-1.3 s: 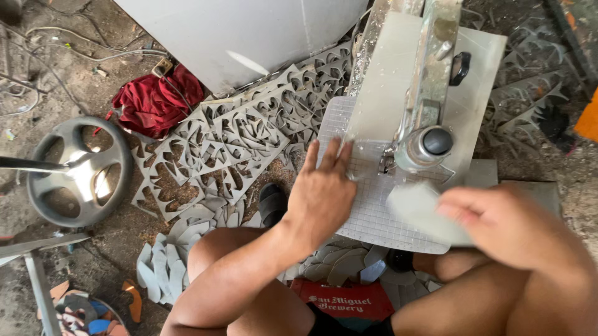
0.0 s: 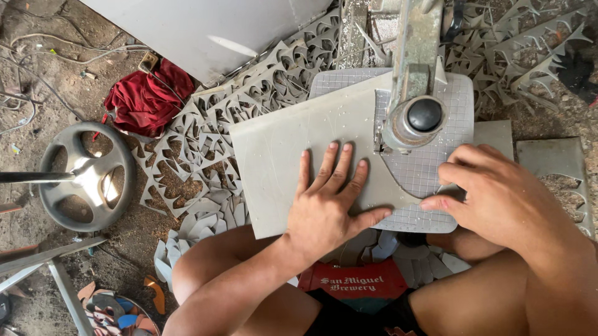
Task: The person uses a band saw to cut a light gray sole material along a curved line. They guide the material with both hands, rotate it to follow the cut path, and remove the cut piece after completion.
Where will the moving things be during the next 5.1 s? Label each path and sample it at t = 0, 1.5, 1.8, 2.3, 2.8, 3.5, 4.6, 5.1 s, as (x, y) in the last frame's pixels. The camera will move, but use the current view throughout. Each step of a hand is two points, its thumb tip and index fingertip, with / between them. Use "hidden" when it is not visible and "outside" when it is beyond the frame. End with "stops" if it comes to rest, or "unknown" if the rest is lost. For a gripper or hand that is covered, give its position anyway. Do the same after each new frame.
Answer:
light gray sole material sheet: (313, 154) (323, 122) (322, 118) (324, 110) (319, 105) (304, 122) (290, 142) (290, 140)
right hand: (423, 206)/(444, 179) (408, 199)/(428, 184) (409, 193)/(427, 175) (408, 184)/(421, 164) (420, 168)/(417, 151) (443, 142)/(444, 129) (435, 121)/(432, 106) (423, 106)/(422, 94)

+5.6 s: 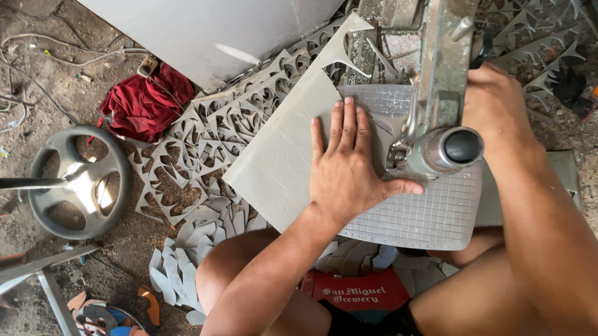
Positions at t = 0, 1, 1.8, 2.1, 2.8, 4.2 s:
light gray sole material sheet: (301, 145) (415, 260) (411, 253) (423, 252) (426, 241) (432, 221)
left hand: (419, 196)/(354, 109) (394, 300)/(369, 232) (399, 301)/(376, 228) (414, 303)/(385, 229) (398, 278)/(375, 212) (405, 251)/(389, 196)
right hand: (436, 106)/(438, 96) (421, 260)/(427, 216) (421, 250)/(427, 211) (426, 242)/(432, 207) (480, 229)/(497, 219) (484, 191)/(496, 186)

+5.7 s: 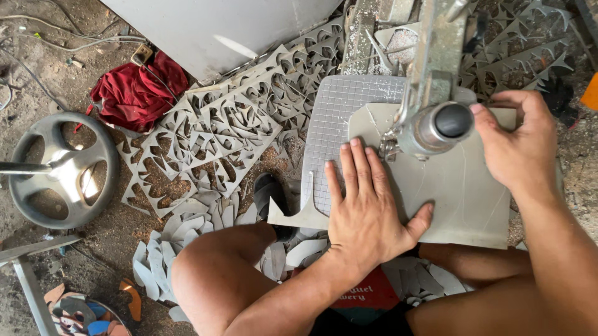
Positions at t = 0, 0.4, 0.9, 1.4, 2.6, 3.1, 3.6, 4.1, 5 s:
light gray sole material sheet: (430, 177) (428, 172) (422, 162) (419, 149) (394, 118) (381, 100) (371, 93) (360, 83) (346, 94)
left hand: (428, 208)/(364, 151) (362, 207)/(338, 151) (360, 195)/(344, 150) (358, 181)/(345, 139) (360, 156)/(337, 122) (368, 156)/(331, 126) (359, 158)/(326, 130) (365, 160)/(323, 135) (358, 171)/(348, 145)
right hand: (476, 108)/(498, 101) (407, 237)/(438, 177) (418, 194)/(446, 157) (425, 180)/(450, 152) (438, 132)/(449, 91) (433, 96)/(436, 76) (417, 77)/(415, 62) (398, 60)/(410, 33) (418, 147)/(411, 120)

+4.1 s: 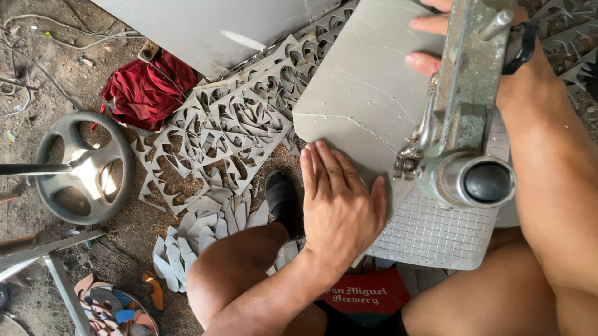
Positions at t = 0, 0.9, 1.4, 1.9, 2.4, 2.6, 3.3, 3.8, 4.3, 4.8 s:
light gray sole material sheet: (374, 93) (358, 104) (342, 110) (333, 118) (312, 150) (307, 151) (306, 139) (304, 133) (314, 90) (399, 98)
left hand: (379, 180)/(332, 151) (371, 191)/(360, 161) (379, 194)/(356, 169) (362, 197)/(359, 152) (375, 213)/(371, 174) (377, 212)/(376, 180) (380, 198)/(379, 166) (379, 188)/(380, 158) (370, 160)/(360, 125) (408, 267)/(405, 243)
right hand: (418, 63)/(434, 32) (439, 161)/(432, 132) (402, 112)/(386, 87) (409, 230)/(428, 185) (449, 225)/(443, 190) (453, 214)/(444, 189) (456, 197)/(445, 190) (459, 187)/(450, 181) (462, 165)/(466, 148) (413, 293)/(428, 242)

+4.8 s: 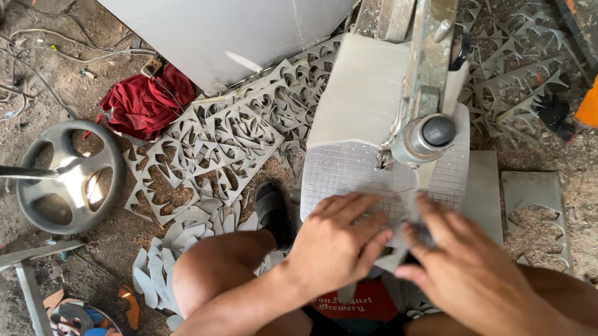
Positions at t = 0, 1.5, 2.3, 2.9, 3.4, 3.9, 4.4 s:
light gray sole material sheet: (378, 98) (434, 164) (434, 146) (434, 135) (447, 136) (462, 158) (458, 170)
left hand: (388, 239)/(385, 219) (367, 224)/(352, 209) (371, 215)/(352, 198) (372, 201)/(358, 183) (367, 191)/(355, 173) (363, 176)/(357, 157) (364, 163)/(364, 142)
right hand: (394, 274)/(406, 228) (407, 235)/(432, 172) (411, 224)/(432, 159) (410, 211)/(436, 140) (407, 206)/(446, 153) (416, 222)/(453, 171) (397, 220)/(436, 171)

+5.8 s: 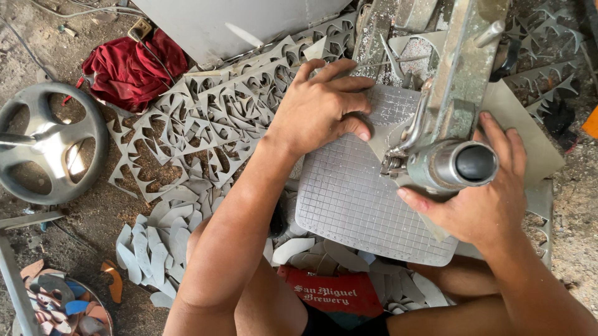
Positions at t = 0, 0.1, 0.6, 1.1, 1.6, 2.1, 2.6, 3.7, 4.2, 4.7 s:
light gray sole material sheet: (472, 159) (478, 151) (458, 173) (467, 194) (376, 257) (361, 238) (360, 228) (370, 215) (370, 206) (372, 199)
jagged gray offcut strip: hidden (383, 45) (397, 61) (397, 61) (397, 61) (397, 61) (397, 61) (397, 61) (397, 61) hidden
left hand: (370, 127)/(368, 103) (374, 99)/(375, 87) (332, 109)/(331, 104) (398, 271)/(387, 218) (354, 261)/(325, 216) (367, 319)/(358, 250) (338, 290)/(359, 244) (368, 280)/(378, 234) (369, 271)/(382, 226) (369, 261)/(384, 218)
right hand: (401, 193)/(448, 138) (402, 187)/(439, 131) (435, 189)/(467, 132) (450, 179)/(489, 110) (387, 274)/(420, 222) (373, 253)/(404, 203) (374, 255)/(406, 205) (392, 231)/(412, 191) (399, 218)/(413, 183) (402, 209)/(414, 183)

